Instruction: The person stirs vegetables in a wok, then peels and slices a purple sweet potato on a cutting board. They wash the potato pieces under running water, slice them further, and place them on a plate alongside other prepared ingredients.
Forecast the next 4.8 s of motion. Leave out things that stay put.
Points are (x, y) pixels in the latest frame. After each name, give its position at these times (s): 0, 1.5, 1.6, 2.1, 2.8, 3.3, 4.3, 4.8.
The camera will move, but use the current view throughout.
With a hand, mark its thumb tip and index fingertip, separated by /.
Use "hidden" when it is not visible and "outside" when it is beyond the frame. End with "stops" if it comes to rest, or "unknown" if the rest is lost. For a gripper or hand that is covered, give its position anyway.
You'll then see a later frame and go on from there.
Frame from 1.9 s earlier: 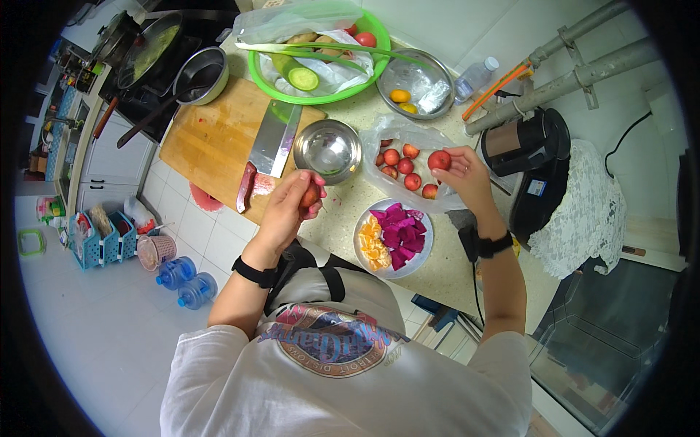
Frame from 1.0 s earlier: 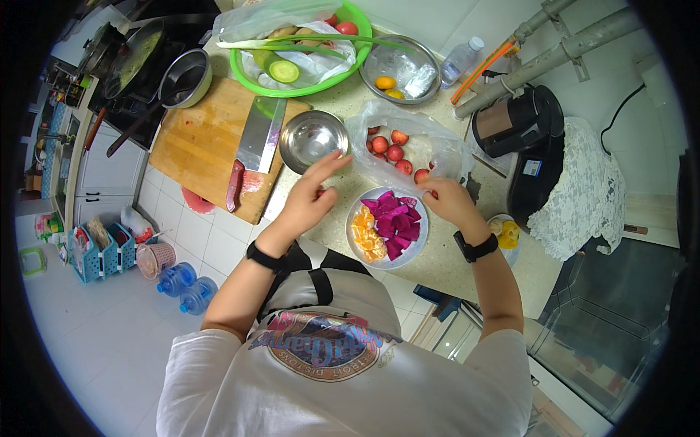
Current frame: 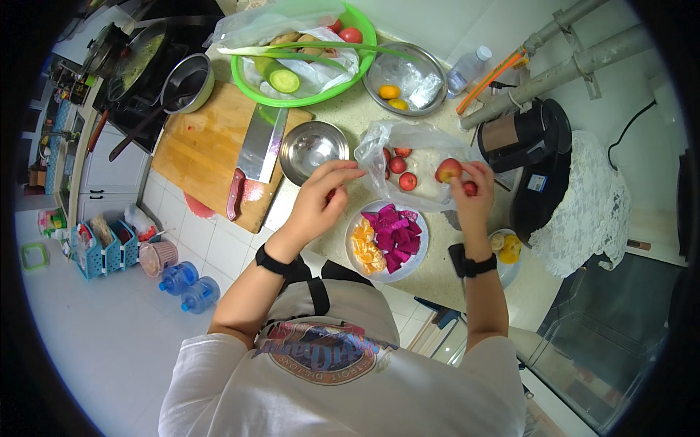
small red apple: hidden (78, 253) (69, 235) (57, 199) (65, 173) (67, 168) (71, 161) (71, 158)
small red apple: (469, 189) (83, 219) (76, 199) (68, 162) (76, 140) hidden hidden (71, 154)
small red-yellow apple: (448, 170) (69, 217) (64, 198) (60, 161) hidden hidden (67, 144) (63, 151)
left hand: (339, 188)/(361, 173) (74, 261)/(75, 244) (65, 245)/(67, 227) (52, 211)/(55, 194) (60, 180)/(64, 171) (62, 173)/(66, 164) (68, 163)/(70, 162) (68, 160)/(69, 158)
right hand: (453, 178)/(459, 163) (73, 197)/(76, 210) (65, 184)/(69, 189) (61, 153)/(65, 157) (70, 144)/(71, 129) (73, 139)/(73, 132) (70, 148)/(71, 140) (66, 154)/(69, 152)

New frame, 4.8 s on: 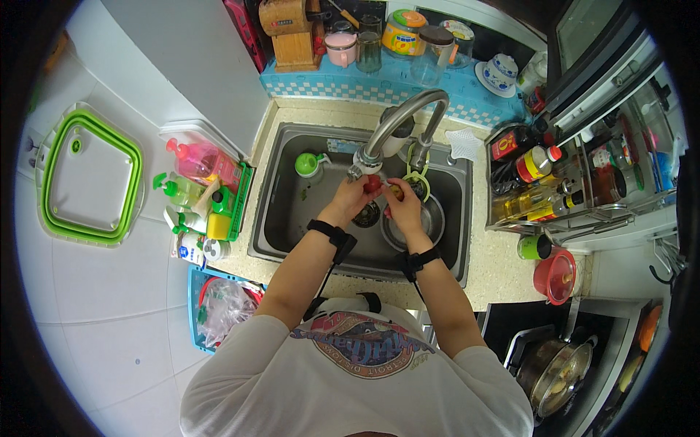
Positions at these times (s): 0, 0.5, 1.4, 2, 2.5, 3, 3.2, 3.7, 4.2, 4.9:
small red apple: (372, 184) (365, 182) (366, 185) (354, 190) (346, 189) (345, 192) (344, 193) (343, 196) stops
small red apple: (388, 213) (387, 215) (385, 215) (387, 205) (374, 203) (376, 204) (376, 203) (373, 196) (373, 186) (368, 191)
small red-yellow apple: (395, 191) (394, 193) (390, 191) (379, 188) (369, 184) (367, 186) (368, 186) (348, 179) stops
left hand: (366, 174)/(370, 169) (356, 172)/(363, 167) (361, 172)/(372, 180) (345, 173)/(358, 176) (367, 186)/(361, 186) (361, 187)/(353, 186) (357, 184)/(355, 183) (346, 174)/(349, 177) (344, 177)/(350, 173) (336, 176)/(348, 172)
right hand: (384, 188)/(388, 184) (381, 190)/(385, 187) (379, 189)/(379, 184) (391, 174)/(377, 176) (379, 170)/(360, 181) (374, 170)/(362, 183) (374, 171)/(363, 184) (374, 172)/(362, 176) (376, 169)/(368, 167) (370, 172)/(363, 178)

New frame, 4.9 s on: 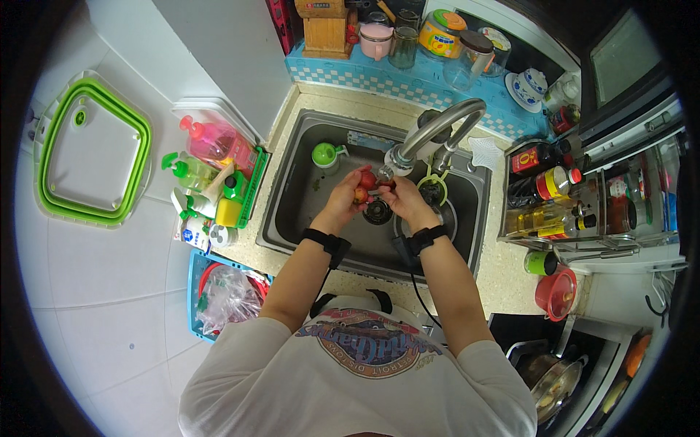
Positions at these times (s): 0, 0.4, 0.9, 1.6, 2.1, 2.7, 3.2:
small red apple: (360, 196) (382, 189) (387, 182) (361, 190) hidden hidden (379, 190)
small red apple: (386, 189) (404, 191) (407, 192) (386, 191) (397, 198) (397, 201) (401, 197)
small red-yellow apple: (366, 179) (392, 183) (381, 183) (367, 182) (392, 182) stops
left hand: (357, 171)/(369, 168) (381, 169)/(387, 168) (384, 162)/(394, 159) (361, 170)/(366, 177) (382, 183)/(381, 178) (383, 177)/(382, 173) (378, 172)/(383, 168)
right hand: (391, 171)/(383, 176) (409, 175)/(400, 172) (408, 175)/(404, 164) (387, 168)/(380, 169) (392, 183)/(391, 167) (391, 186)/(392, 167) (396, 175)/(395, 171)

